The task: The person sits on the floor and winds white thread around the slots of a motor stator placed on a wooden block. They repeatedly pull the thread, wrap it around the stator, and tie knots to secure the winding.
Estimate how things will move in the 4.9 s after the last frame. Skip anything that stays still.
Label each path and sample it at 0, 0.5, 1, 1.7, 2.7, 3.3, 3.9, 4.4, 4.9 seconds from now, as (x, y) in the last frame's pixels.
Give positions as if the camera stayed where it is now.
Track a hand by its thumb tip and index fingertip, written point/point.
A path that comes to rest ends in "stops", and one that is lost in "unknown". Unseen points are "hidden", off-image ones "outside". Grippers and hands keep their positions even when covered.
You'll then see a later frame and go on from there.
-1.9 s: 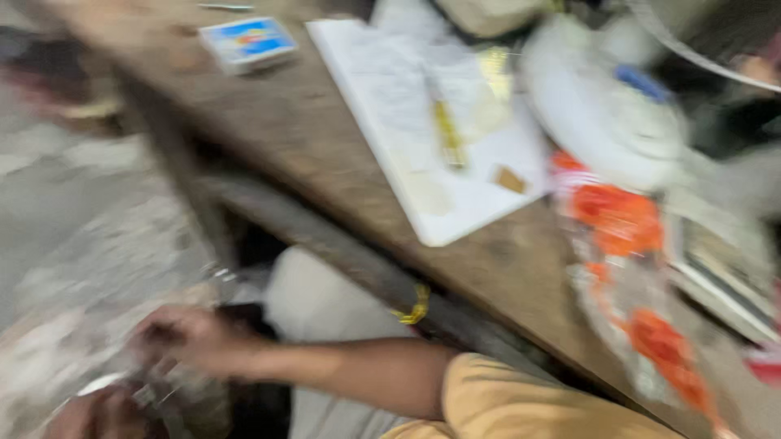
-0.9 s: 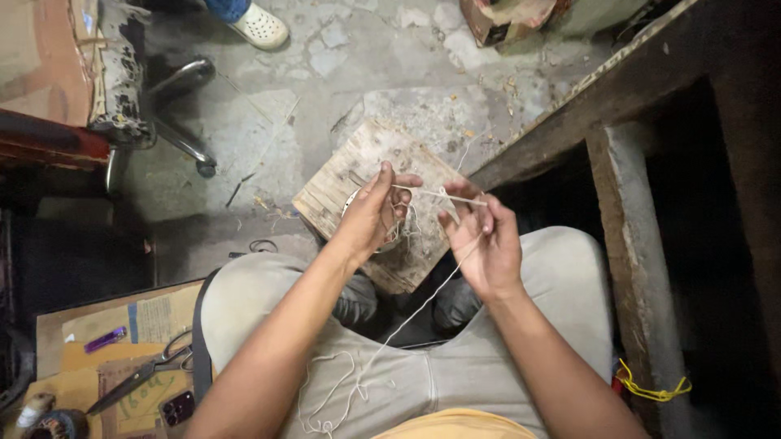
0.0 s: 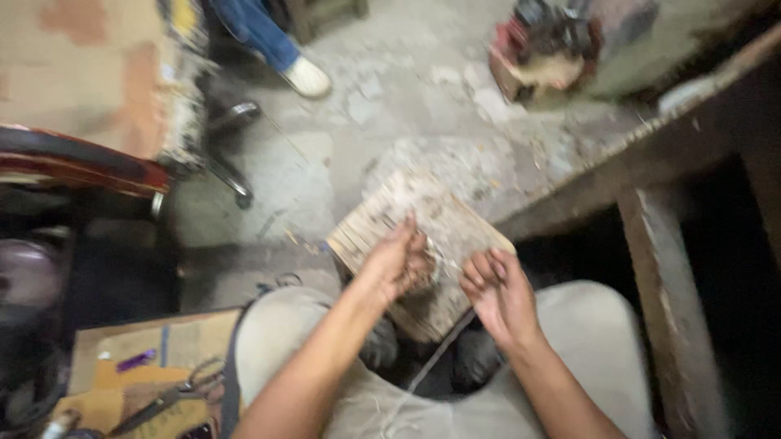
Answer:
white thread: (449, 339) (462, 323) (452, 326) (444, 345) (488, 314) (497, 380) (498, 379) (455, 366) (457, 351)
left hand: (410, 212)/(417, 226) (408, 212)/(422, 234) (414, 213)/(419, 235) (406, 209)/(413, 231) (428, 223)/(419, 241) (432, 231)/(428, 252) outside (399, 302)/(407, 288) (417, 273)/(418, 258)
right hand: (496, 249)/(503, 276) (510, 250)/(510, 278) (496, 245)/(504, 276) (494, 255)/(494, 283) (566, 246)/(556, 269) outside (460, 309)/(445, 316) (512, 273)/(500, 295) (478, 264)/(481, 283)

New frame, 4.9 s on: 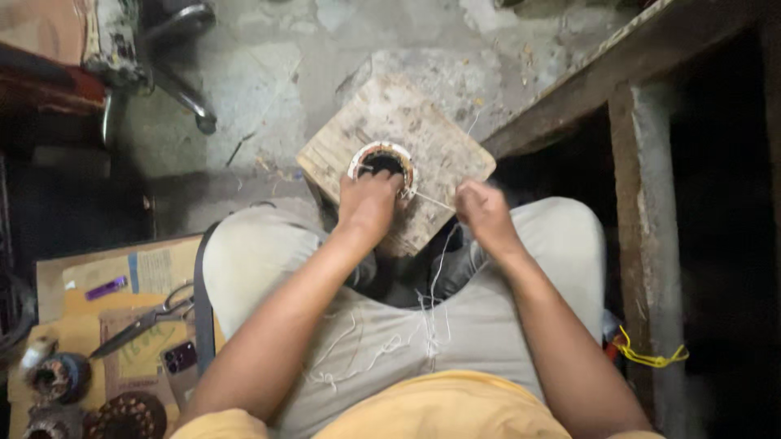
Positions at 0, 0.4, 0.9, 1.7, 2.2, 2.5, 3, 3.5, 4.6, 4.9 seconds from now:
white thread: (437, 268) (432, 274) (429, 273) (426, 273) (432, 263) (435, 274) (408, 297) (406, 277) (441, 270) (439, 264)
left hand: (398, 196)/(398, 181) (392, 194)/(397, 185) (384, 195)/(394, 184) (398, 182)/(395, 172) (400, 181)/(396, 178) (403, 175)/(398, 172) (398, 172)/(396, 168) (400, 178)/(396, 170) (383, 170)/(378, 167) (382, 171)/(376, 168)
right hand: (460, 181)/(463, 201) (418, 196)/(422, 198) (416, 197)/(420, 207) (422, 174)/(422, 188) (476, 138)/(463, 146) (501, 160)/(502, 154) (352, 362)/(339, 360) (454, 262)/(452, 250) (429, 190)/(418, 186) (431, 186)/(422, 182)

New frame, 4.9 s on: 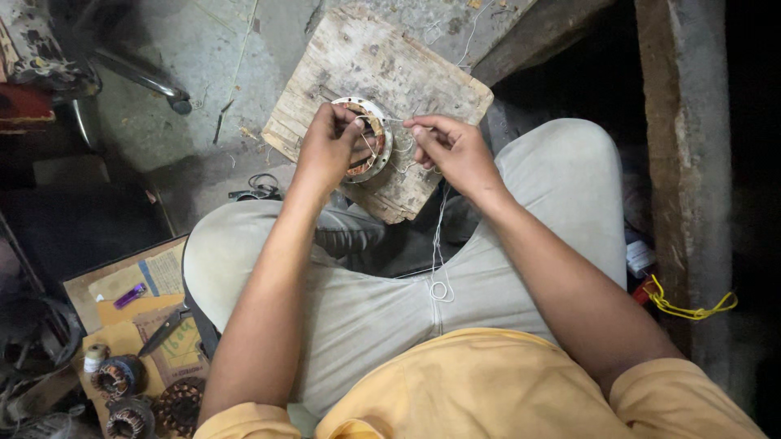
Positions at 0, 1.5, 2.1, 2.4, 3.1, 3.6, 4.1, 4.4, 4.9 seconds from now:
white thread: (439, 219) (436, 236) (436, 241) (428, 243) (355, 224) (351, 227) (376, 212) (389, 208) (385, 208)
left hand: (360, 123)/(352, 121) (357, 131)/(353, 122) (363, 124)/(360, 124) (363, 119)/(359, 116) (367, 111)/(361, 110) (366, 110)/(361, 109) (366, 104)/(360, 106) (371, 106)/(366, 106) (376, 105)/(373, 101)
right hand: (416, 133)/(406, 129) (392, 153)/(404, 145) (381, 150)/(381, 135) (381, 132)/(384, 126) (313, 359)/(314, 350) (352, 180)/(361, 180) outside (419, 201)/(432, 182) (414, 132)/(414, 125)

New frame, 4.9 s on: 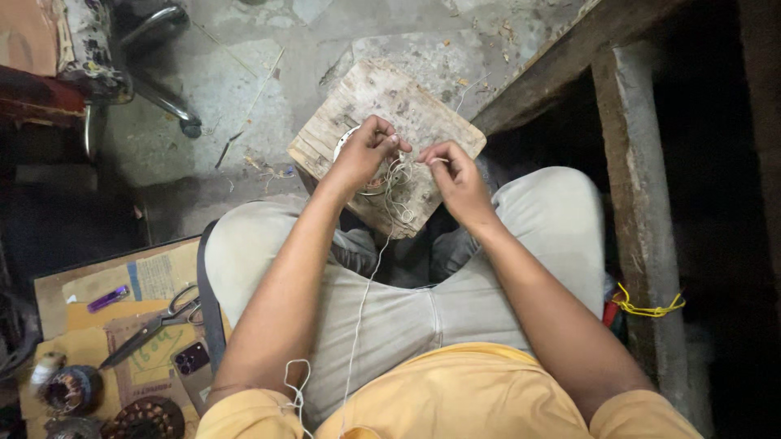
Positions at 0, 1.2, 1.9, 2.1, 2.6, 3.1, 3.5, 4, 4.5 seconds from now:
white thread: (393, 226) (389, 201) (402, 243) (447, 253) (463, 245) (413, 275) (405, 257) (401, 244) (411, 241)
left hand: (393, 141)/(391, 138) (392, 128)/(397, 127) (390, 131)/(401, 123) (389, 131)/(399, 123) (384, 150)/(402, 145) (386, 146)/(410, 131) (384, 149)/(408, 136) (388, 158)/(407, 146) (390, 160)/(405, 150)
right hand: (426, 161)/(425, 156) (553, 142)/(579, 114) (439, 152)/(427, 155) (537, 147)/(519, 183) (524, 179)/(514, 201) (496, 251)/(509, 236) (395, 194)/(410, 190) (407, 172)/(409, 169) (393, 173)/(398, 175)

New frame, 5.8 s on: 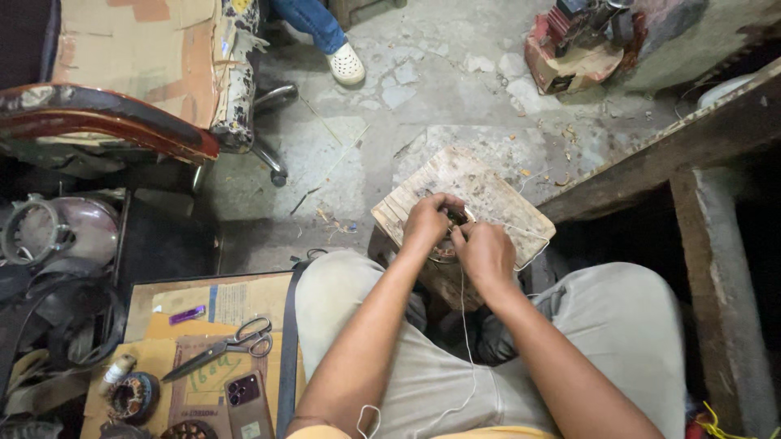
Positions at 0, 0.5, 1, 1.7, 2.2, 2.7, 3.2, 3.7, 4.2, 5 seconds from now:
white thread: (464, 305) (462, 303) (462, 299) (449, 324) (554, 352) (506, 369) (505, 337) (476, 323) (520, 309) (507, 308)
left hand: (440, 217)/(459, 205) (442, 213)/(460, 205) (443, 216)/(460, 203) (447, 207)/(463, 201) (449, 205)/(465, 200) (450, 220)/(469, 215) (453, 221)/(477, 211) (450, 225)/(479, 213) (466, 215)/(475, 209) (463, 237)/(478, 216)
right hand: (454, 231)/(458, 233) (455, 230)/(463, 238) (459, 228)/(450, 230) (474, 361)/(449, 369) (598, 426)/(587, 424) (693, 401)/(709, 420) (499, 278)/(522, 250) (470, 262)/(472, 264) (540, 231)/(537, 250) (517, 229)/(496, 229)

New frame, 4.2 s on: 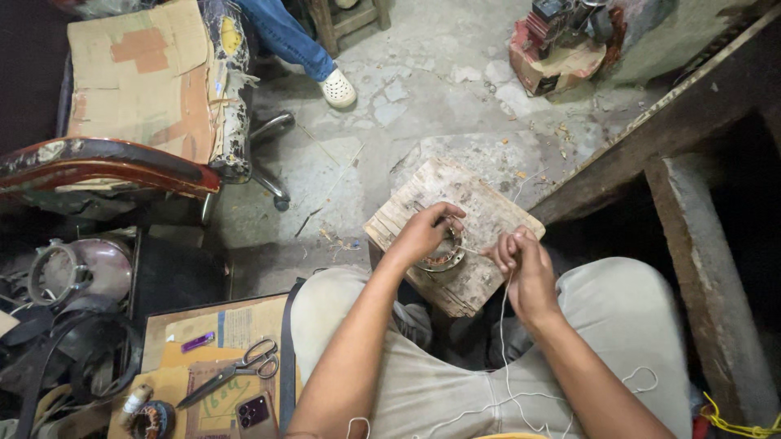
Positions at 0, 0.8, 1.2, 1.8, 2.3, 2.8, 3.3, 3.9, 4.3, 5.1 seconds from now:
white thread: (503, 311) (488, 311) (472, 288) (476, 286) (464, 277) (463, 276) (465, 277) (474, 274) (465, 265) (470, 282)
left hand: (451, 221)/(460, 214) (450, 243)/(463, 221) (445, 235)/(456, 217) (446, 241)/(458, 214) (452, 241)/(456, 219) (447, 236)/(457, 217) (443, 232)/(456, 213) (448, 224)/(450, 208) (438, 222)/(435, 201) (417, 209)/(418, 200)
right hand: (517, 231)/(516, 251) (492, 231)/(472, 233) (490, 221)/(474, 220) (502, 226)/(483, 224) (495, 219)/(478, 213) (492, 220)/(476, 213) (494, 221)/(480, 216) (503, 208)/(488, 202) (484, 198)/(468, 196) (485, 197)/(469, 196)

